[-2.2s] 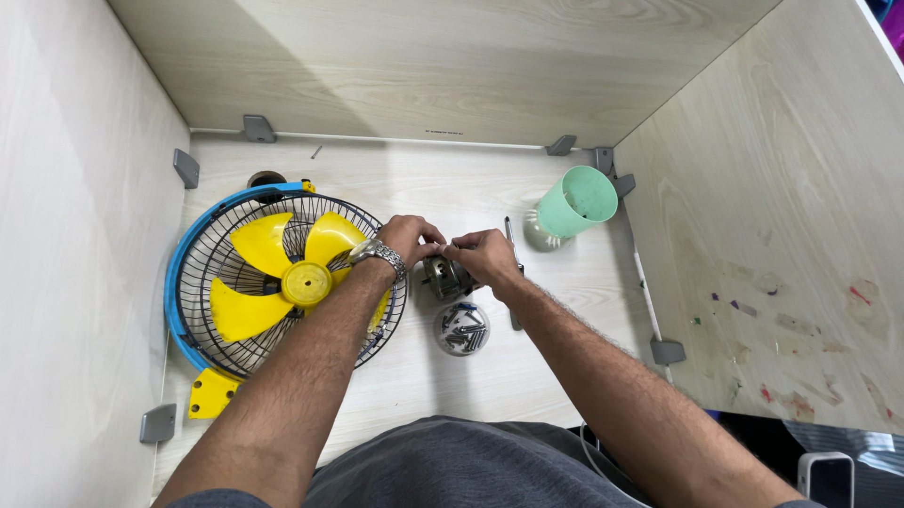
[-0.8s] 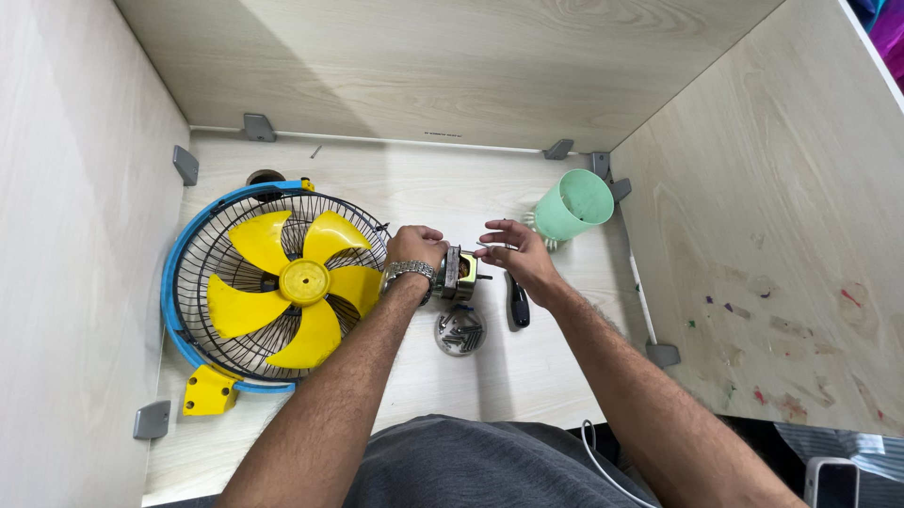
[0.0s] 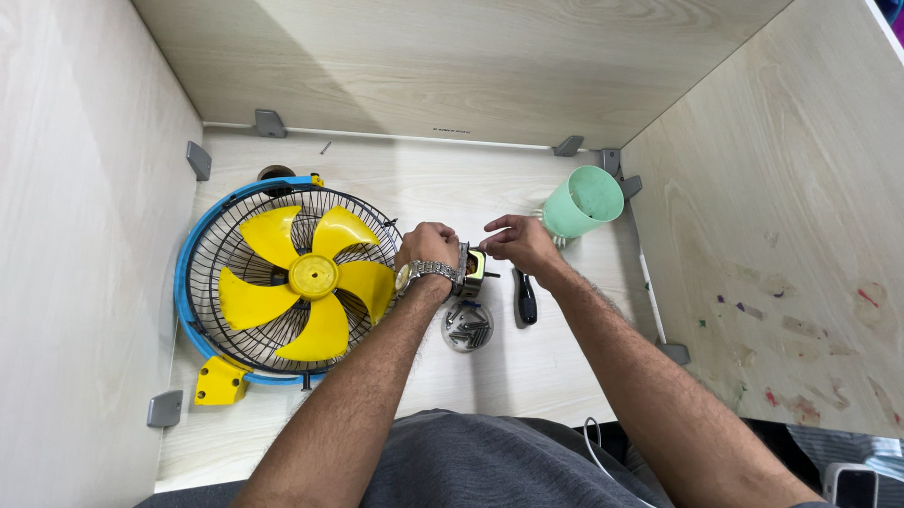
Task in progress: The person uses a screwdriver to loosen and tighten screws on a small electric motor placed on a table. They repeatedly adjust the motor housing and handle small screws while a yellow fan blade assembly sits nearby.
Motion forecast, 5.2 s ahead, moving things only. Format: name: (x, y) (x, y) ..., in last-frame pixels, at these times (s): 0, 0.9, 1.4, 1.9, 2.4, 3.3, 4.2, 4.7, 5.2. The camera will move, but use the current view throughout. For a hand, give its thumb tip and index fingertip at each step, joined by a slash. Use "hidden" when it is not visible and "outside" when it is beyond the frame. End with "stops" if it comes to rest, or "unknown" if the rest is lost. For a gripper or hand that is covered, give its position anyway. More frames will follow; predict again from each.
right hand: (489, 245)/(490, 232) (478, 245)/(481, 237) (475, 248)/(473, 237) (473, 252)/(471, 236) (476, 250)/(475, 233) (470, 250)/(471, 235) (469, 253)/(472, 242) stops

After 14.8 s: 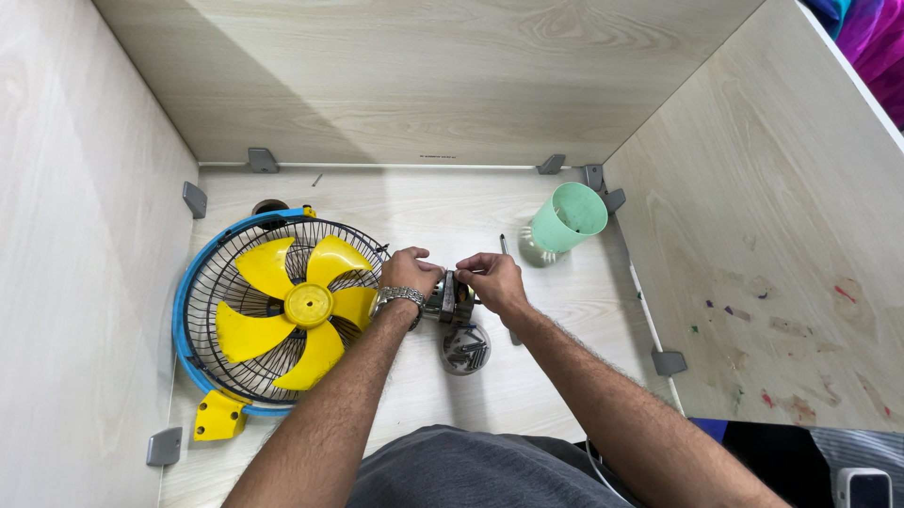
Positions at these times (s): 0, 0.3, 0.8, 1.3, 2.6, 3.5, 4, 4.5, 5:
left hand: (442, 273)/(427, 255) (440, 273)/(428, 259) (438, 273)/(435, 258) (442, 275)/(443, 260) (441, 280)/(443, 257) (442, 277)/(439, 264) (441, 277)/(441, 275) stops

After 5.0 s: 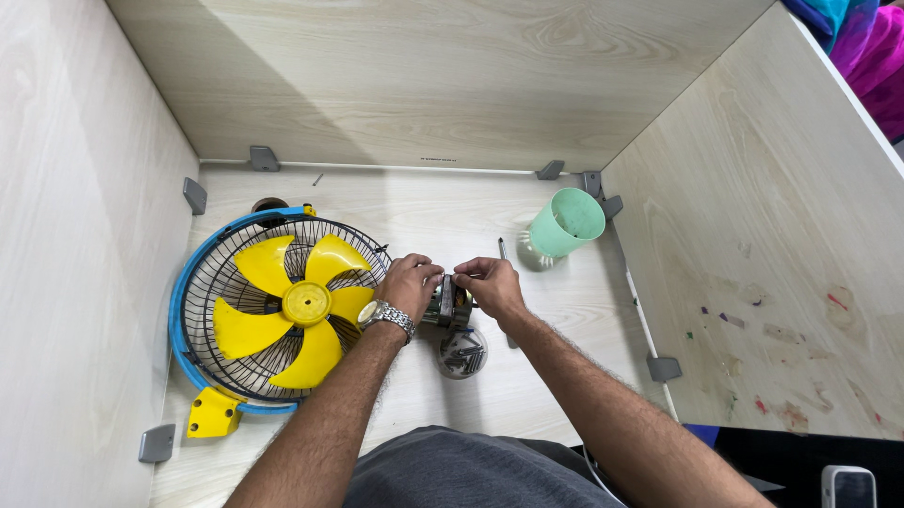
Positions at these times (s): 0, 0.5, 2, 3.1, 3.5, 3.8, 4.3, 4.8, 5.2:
left hand: (440, 279)/(439, 275) (440, 279)/(439, 269) (439, 275)/(437, 277) (448, 281)/(443, 276) (448, 282)/(443, 276) (448, 283)/(443, 276) (451, 281)/(444, 275) (462, 327)/(442, 274) (465, 323)/(438, 272)
right hand: (457, 279)/(460, 275) (458, 279)/(459, 275) (456, 277)/(458, 273) (462, 281)/(463, 278) (463, 281)/(463, 278) (464, 281)/(464, 278) (462, 281)/(463, 277) (462, 280)/(463, 275) (531, 300)/(537, 290)

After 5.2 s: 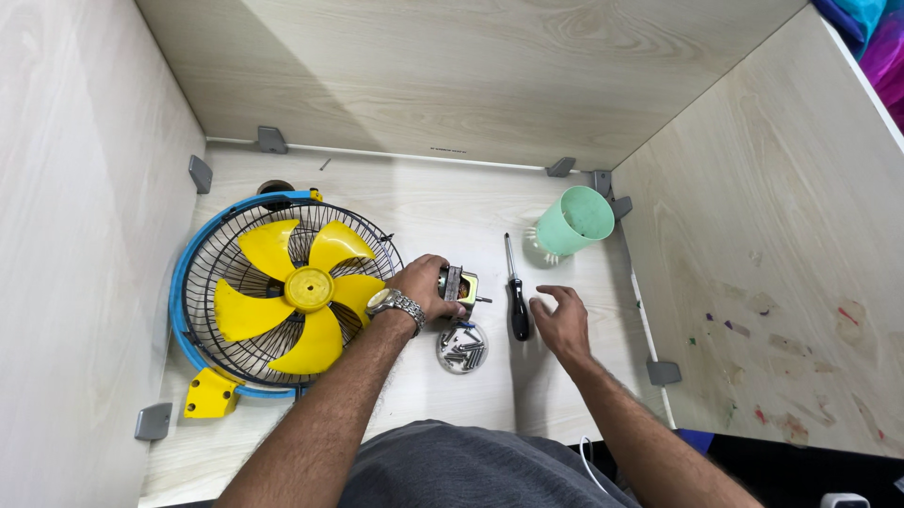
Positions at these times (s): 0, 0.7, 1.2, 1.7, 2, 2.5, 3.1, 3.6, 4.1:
black-handled screwdriver: (516, 291) (502, 287) (527, 260) (540, 268) (534, 273) stops
right hand: (532, 300)/(539, 289) (500, 303)/(512, 278) (538, 274)/(543, 262) (583, 258)/(575, 263) (574, 263)/(568, 267) (566, 274)/(558, 282) (571, 272)/(573, 270) (567, 277)/(570, 279) (571, 269)/(574, 269)

